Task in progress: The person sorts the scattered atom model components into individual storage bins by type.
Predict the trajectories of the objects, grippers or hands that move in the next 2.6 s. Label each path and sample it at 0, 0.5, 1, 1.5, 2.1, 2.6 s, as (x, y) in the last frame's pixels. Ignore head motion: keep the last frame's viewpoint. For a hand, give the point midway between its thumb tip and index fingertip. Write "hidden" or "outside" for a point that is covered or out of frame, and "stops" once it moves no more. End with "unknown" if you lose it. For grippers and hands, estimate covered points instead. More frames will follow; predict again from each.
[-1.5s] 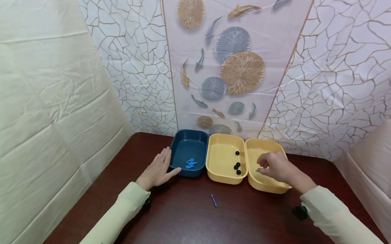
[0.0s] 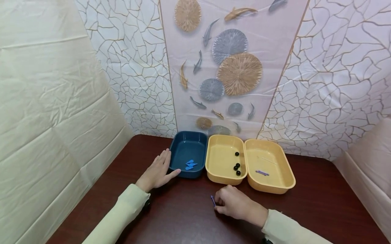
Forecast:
purple model bond stick: (214, 201) (211, 201) (216, 196) (233, 181) (256, 167) hidden
right hand: (221, 206) (220, 204) (224, 198) (242, 185) (264, 171) unknown

